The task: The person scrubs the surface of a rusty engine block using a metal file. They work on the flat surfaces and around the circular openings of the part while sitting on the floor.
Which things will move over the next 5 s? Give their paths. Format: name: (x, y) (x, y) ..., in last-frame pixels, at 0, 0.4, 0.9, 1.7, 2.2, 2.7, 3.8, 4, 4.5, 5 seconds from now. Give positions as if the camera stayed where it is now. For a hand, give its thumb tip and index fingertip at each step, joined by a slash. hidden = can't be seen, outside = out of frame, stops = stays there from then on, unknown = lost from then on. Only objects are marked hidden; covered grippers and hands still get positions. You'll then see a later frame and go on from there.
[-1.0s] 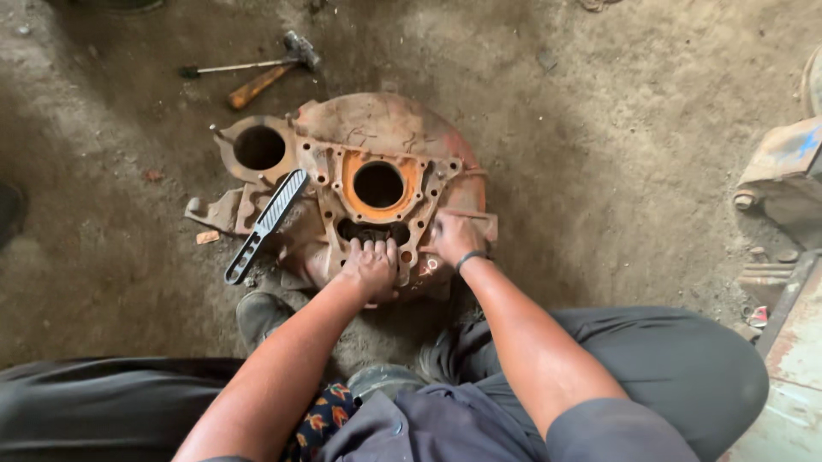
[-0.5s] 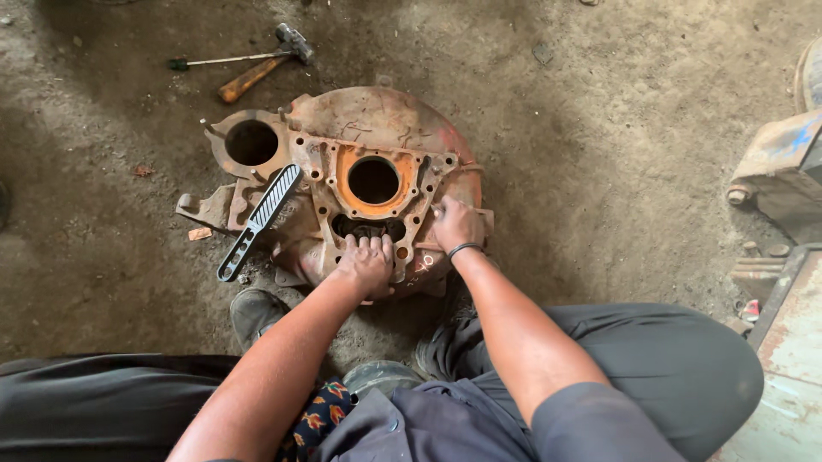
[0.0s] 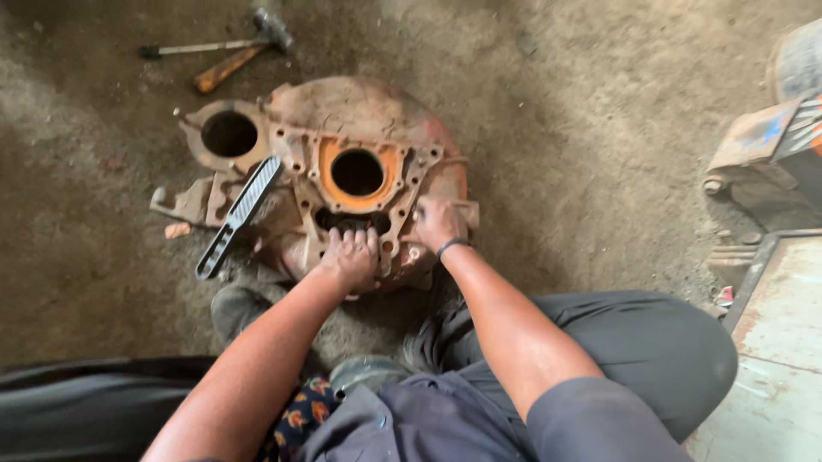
small pale metal scraper piece: (417, 216) (418, 212) (418, 212) (460, 219) (463, 214) (461, 210) (461, 201) (461, 199) (447, 204) (460, 200)
left hand: (378, 286)/(368, 227) (377, 287)/(367, 228) (376, 287)/(369, 228) (397, 275)/(381, 247) (396, 269)/(385, 245) (400, 253)/(383, 233) (399, 246)/(382, 227) (402, 246)/(384, 226) (401, 227)/(396, 208) (397, 268)/(392, 182)
right hand: (420, 209)/(422, 208) (421, 214)/(426, 212) (416, 215)/(425, 209) (464, 221)/(469, 219) (465, 219)/(472, 218) (462, 214)/(477, 218) (471, 203)/(476, 202) (472, 202)/(475, 202) (458, 210)/(458, 201) (464, 200)/(471, 201)

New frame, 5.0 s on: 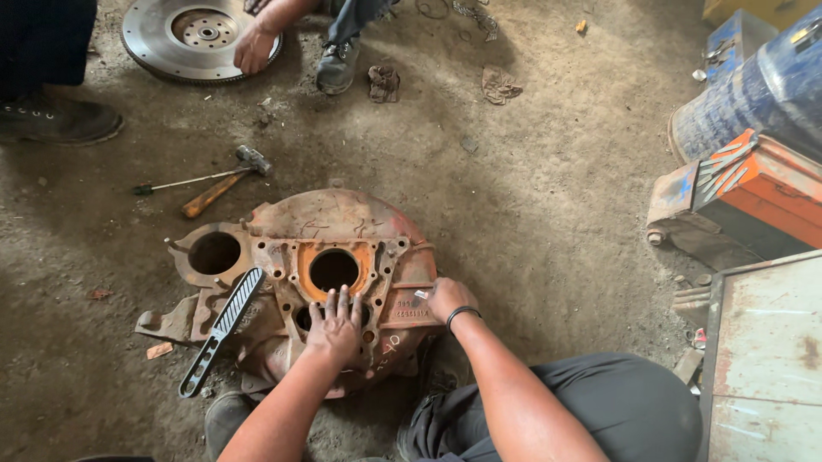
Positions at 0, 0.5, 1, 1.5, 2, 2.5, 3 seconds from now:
small pale metal scraper piece: (423, 294) (418, 296) (416, 296) (416, 297) (396, 298) (409, 301) (423, 296)
left hand: (370, 374)/(354, 290) (363, 383)/(345, 300) (364, 382)/(345, 297) (358, 361)/(346, 297) (362, 380)/(345, 298) stops
right hand: (426, 293)/(433, 292) (417, 297)/(434, 297) (411, 298)/(431, 298) (412, 296)/(433, 293) (393, 299)/(415, 295) (404, 301)/(424, 297) (416, 298)/(439, 296)

